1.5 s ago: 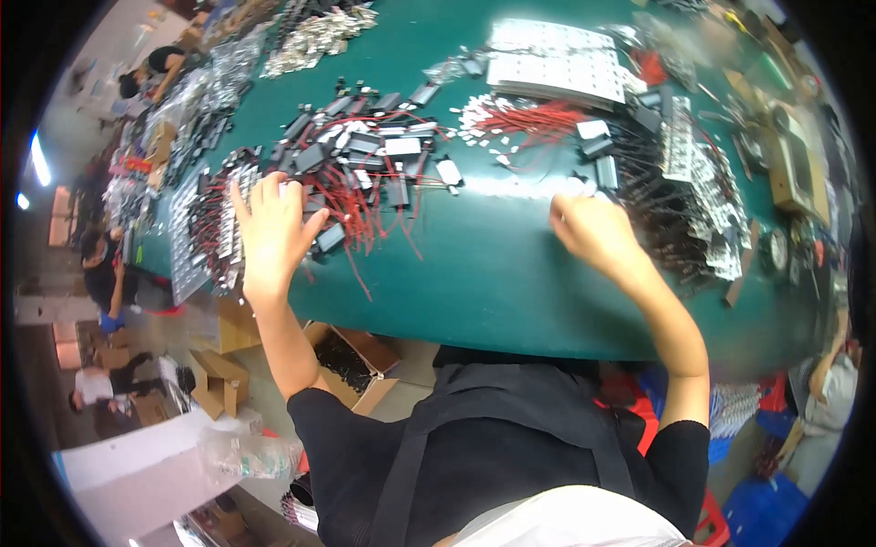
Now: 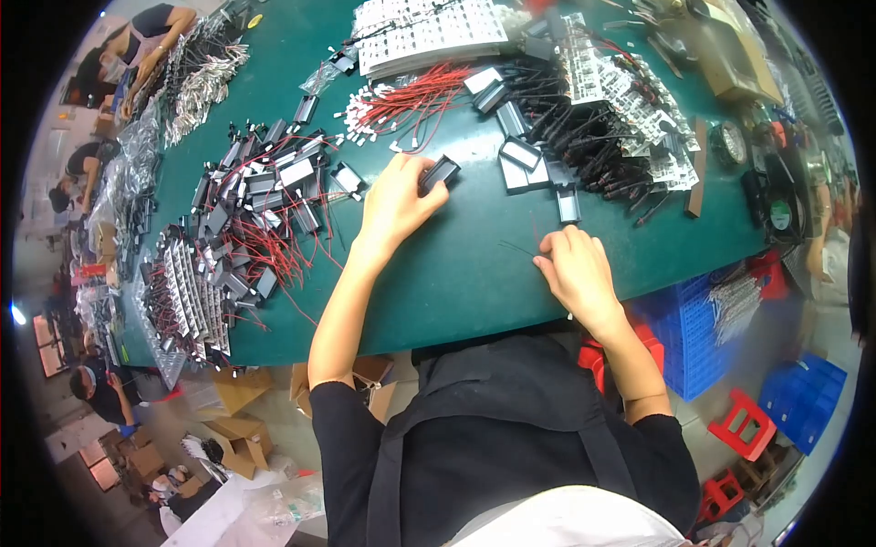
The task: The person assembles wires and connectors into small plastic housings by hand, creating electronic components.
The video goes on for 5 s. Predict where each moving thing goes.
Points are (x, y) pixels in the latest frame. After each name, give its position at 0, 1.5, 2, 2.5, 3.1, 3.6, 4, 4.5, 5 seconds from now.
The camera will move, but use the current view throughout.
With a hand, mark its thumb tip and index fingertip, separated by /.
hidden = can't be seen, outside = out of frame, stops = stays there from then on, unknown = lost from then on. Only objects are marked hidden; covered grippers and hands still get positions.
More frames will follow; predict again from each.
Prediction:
black plastic housing: (439, 174) (427, 245) (430, 246) (460, 242) (442, 242) (186, 200) hidden hidden hidden
black plastic housing: (520, 153) (520, 153) (520, 153) (520, 153) (520, 153) (520, 153) (520, 153) (520, 153) (490, 164)
red-black wire with white connector: (527, 252) (460, 252) (458, 254) (452, 257) (270, 214) (150, 190) hidden hidden hidden
red-black wire with white connector: hidden hidden hidden hidden hidden hidden (452, 234) (453, 196) (487, 232)
left hand: (439, 187)/(428, 168) (404, 241)/(423, 229) (420, 243)/(425, 237) (440, 250)/(402, 214) (438, 262)/(427, 251) (130, 200)/(125, 212) (230, 283)/(223, 287) (403, 203)/(405, 190) (489, 184)/(499, 147)
right hand: (542, 259)/(550, 250) (474, 251)/(473, 243) (470, 264)/(461, 246) (470, 263)/(466, 219) (449, 257)/(436, 222) (425, 132)/(415, 124) (466, 228)/(459, 221) (469, 226)/(475, 206) (509, 237)/(508, 228)

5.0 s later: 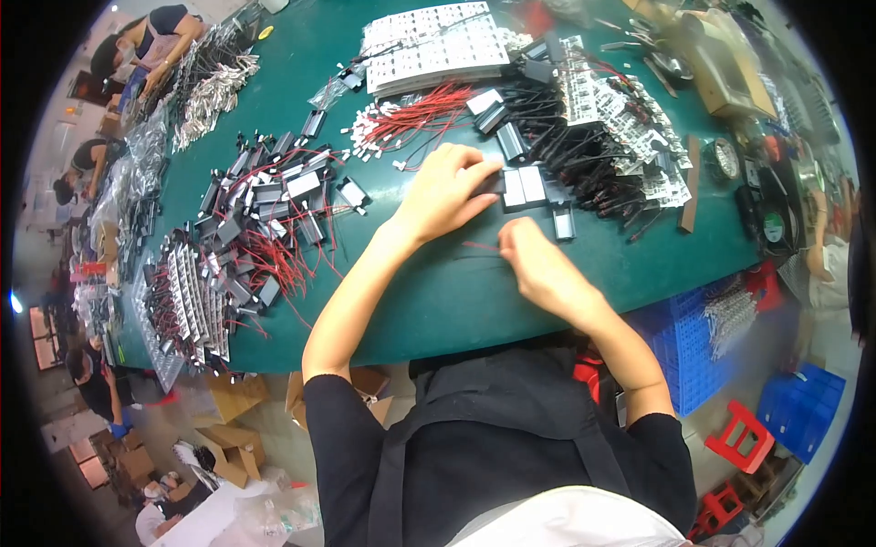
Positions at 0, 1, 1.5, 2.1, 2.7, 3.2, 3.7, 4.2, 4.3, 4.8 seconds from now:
black plastic housing: (490, 182) (425, 250) (423, 250) (427, 255) (438, 260) (450, 261) (404, 238) (185, 209) hidden hidden
red-black wire with white connector: (486, 248) (461, 249) (459, 254) (463, 256) hidden hidden (358, 223) (176, 236) hidden hidden
left hand: (488, 201)/(499, 165) (437, 264)/(432, 227) (437, 265)/(431, 228) (438, 270)/(435, 233) (450, 272)/(444, 241) (457, 278)/(450, 271) (305, 220)/(294, 229) (173, 248)/(169, 256) (199, 270)/(195, 277) (233, 296)/(221, 306)
right hand: (507, 252)/(506, 244) (476, 253)/(475, 243) (478, 258)/(476, 249) (481, 259)/(481, 252) (469, 265)/(452, 241) (464, 273)/(446, 241) (434, 245)/(437, 207) (439, 114)/(428, 106) (433, 115)/(422, 109) (430, 202)/(427, 194)

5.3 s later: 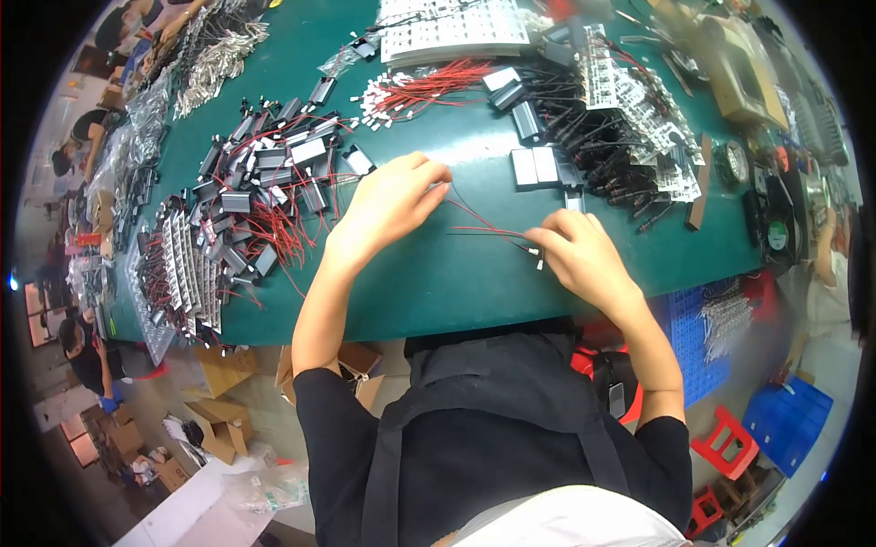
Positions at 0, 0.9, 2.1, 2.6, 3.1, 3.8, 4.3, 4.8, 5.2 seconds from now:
black plastic housing: (523, 167) (484, 176) (460, 246) (478, 237) (250, 151) hidden hidden hidden hidden
black plastic housing: (545, 164) (545, 164) (545, 164) (545, 164) (545, 164) (545, 164) (478, 191) (455, 240) (461, 244)
red-black wire with white connector: (495, 234) (539, 196) (490, 244) (485, 250) (187, 178) hidden hidden hidden hidden
red-black wire with white connector: (486, 223) (465, 189) (465, 189) (465, 189) (452, 202) (590, 198) (546, 213) (481, 231) (484, 231)
left hand: (442, 190)/(440, 182) (483, 185)/(479, 156) (475, 266)/(474, 235) (479, 259)/(474, 247) (159, 183)/(155, 185) (519, 190)/(515, 165) (474, 210)/(477, 175) (446, 255)/(453, 218) (448, 256)/(458, 224)
right hand: (547, 252)/(536, 241) (550, 209)/(549, 197) (502, 246)/(508, 243) (491, 258)/(483, 211) (462, 214)/(474, 196) (602, 208)/(594, 190) (557, 216)/(555, 205) (494, 233)/(497, 226) (497, 232)/(501, 227)

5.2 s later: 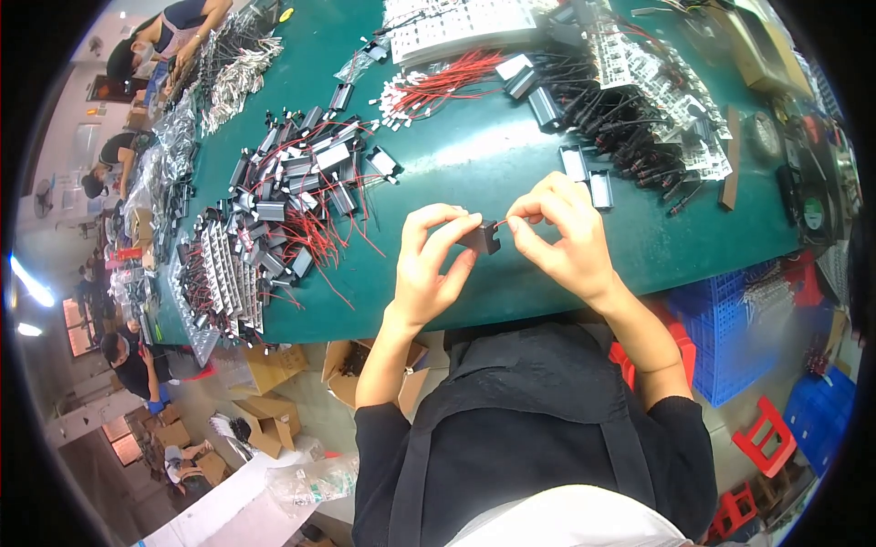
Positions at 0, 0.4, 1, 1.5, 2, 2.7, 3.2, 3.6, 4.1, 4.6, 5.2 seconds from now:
black plastic housing: (574, 164) (574, 164) (574, 164) (574, 164) (574, 164) (574, 164) (549, 174) (493, 201) (487, 216) (494, 232) (462, 209)
red-black wire with white connector: (502, 223) (515, 234) (488, 233) (459, 240) hidden hidden hidden hidden hidden hidden hidden
red-black wire with white connector: hidden hidden hidden hidden hidden (508, 232) (539, 238) (533, 213) (512, 228) (512, 236) (425, 213)
left hand: (471, 250)/(475, 218) (471, 244)/(480, 223) (500, 275)/(471, 235) (438, 241)/(428, 238) (203, 219)/(197, 225) (478, 200)/(480, 186) (539, 184)/(548, 171) (494, 224)/(491, 212) (488, 235)/(482, 226) (503, 252)/(496, 240) (392, 224)/(379, 217)
right hand: (515, 224)/(518, 218) (509, 234)/(501, 203) (509, 253)/(497, 227) (495, 256)/(479, 236) (444, 112)/(441, 105) (523, 238)/(525, 215) (556, 249)/(558, 243) (551, 214)/(554, 210) (529, 233)/(530, 227) (520, 246)/(512, 220) (484, 223)/(466, 193)

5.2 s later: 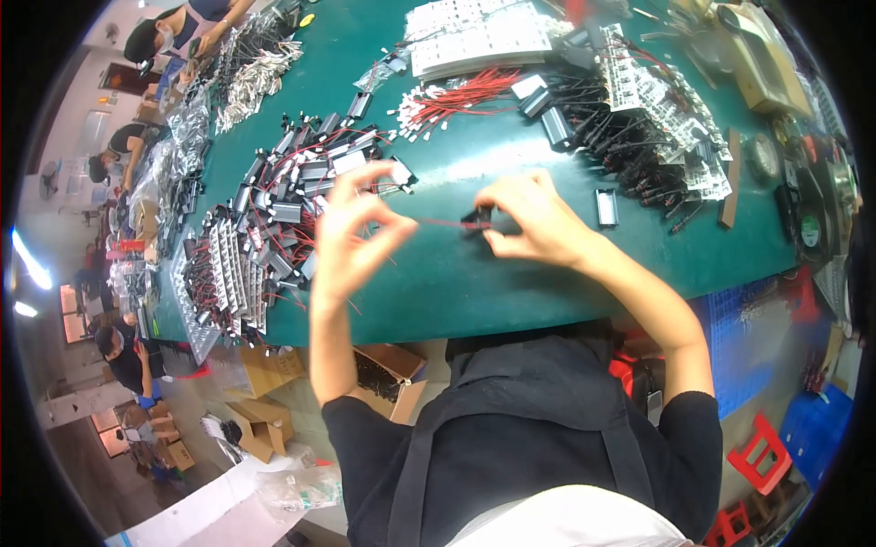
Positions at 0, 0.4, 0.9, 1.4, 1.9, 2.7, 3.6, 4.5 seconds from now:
black plastic housing: (478, 220) (214, 178) hidden hidden hidden hidden hidden hidden
black plastic housing: (605, 208) (603, 211) (601, 215) (599, 218) (453, 194) (480, 258) (481, 251) (538, 235)
red-black wire with white connector: hidden hidden (585, 210) (614, 217) (536, 221) hidden (508, 255) (467, 226)
red-black wire with white connector: hidden hidden hidden (649, 260) (642, 216) stops
left hand: (408, 232)/(395, 225) (198, 185)/(188, 193) (438, 202)/(438, 186) (584, 219)/(601, 204) (468, 201)/(457, 172) (486, 266)/(501, 253) (488, 269)/(497, 226) (405, 209)/(397, 207)
right hand: (495, 236)/(480, 206) (471, 110)/(471, 103) (597, 205)/(601, 191) (650, 201)/(641, 187) (576, 185)/(569, 174) (531, 249)/(507, 223) (521, 256)/(523, 246) (523, 250)/(526, 223)

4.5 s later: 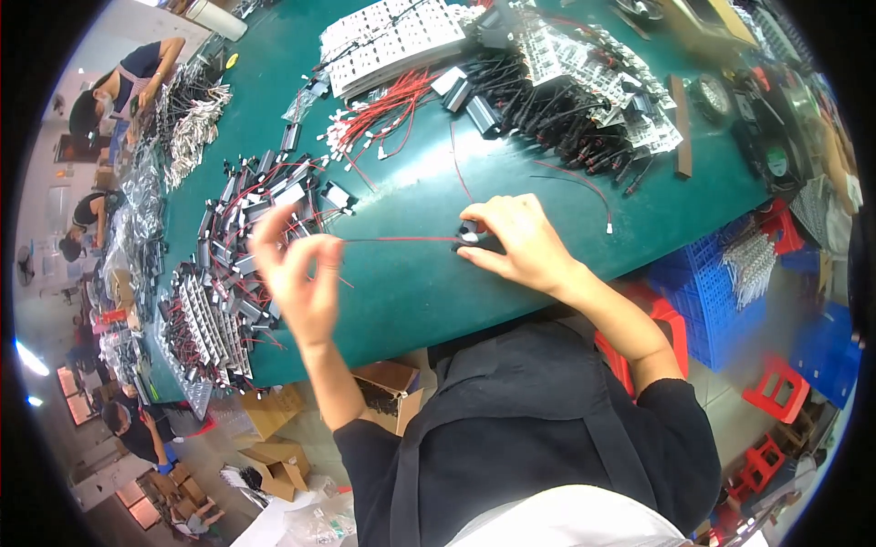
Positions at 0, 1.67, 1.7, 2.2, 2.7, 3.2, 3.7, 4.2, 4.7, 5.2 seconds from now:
black plastic housing: (483, 116) (433, 208) (431, 213) (430, 238) (443, 243) (442, 246) (452, 237) hidden hidden hidden
black plastic housing: (457, 96) (457, 96) (457, 96) (457, 96) (457, 96) (457, 96) (457, 96) (457, 96) (453, 98) (431, 178)
red-black wire with white connector: (586, 185) (509, 190) (505, 194) (462, 239) (467, 239) (466, 243) (415, 236) hidden hidden hidden
red-black wire with white connector: (457, 164) (457, 164) (457, 164) (457, 164) (457, 164) (457, 164) (457, 164) (468, 191) (496, 181) (485, 191)
left hand: (339, 238)/(332, 237) (431, 207)/(446, 180) (430, 213)/(443, 185) (461, 255)/(444, 202) (465, 258)/(460, 206) (462, 260)/(446, 240) (382, 232)/(369, 237) (244, 276)/(229, 275) (458, 109)/(445, 102) (434, 204)/(407, 169)
right hand: (470, 249)/(466, 222) (524, 204)/(521, 188) (517, 204)/(511, 185) (481, 239)/(483, 230) (481, 238)/(484, 230) (476, 247)/(469, 220) (447, 257)/(445, 223) (459, 168)/(463, 160) (517, 196)/(527, 192) (512, 196)/(502, 184)

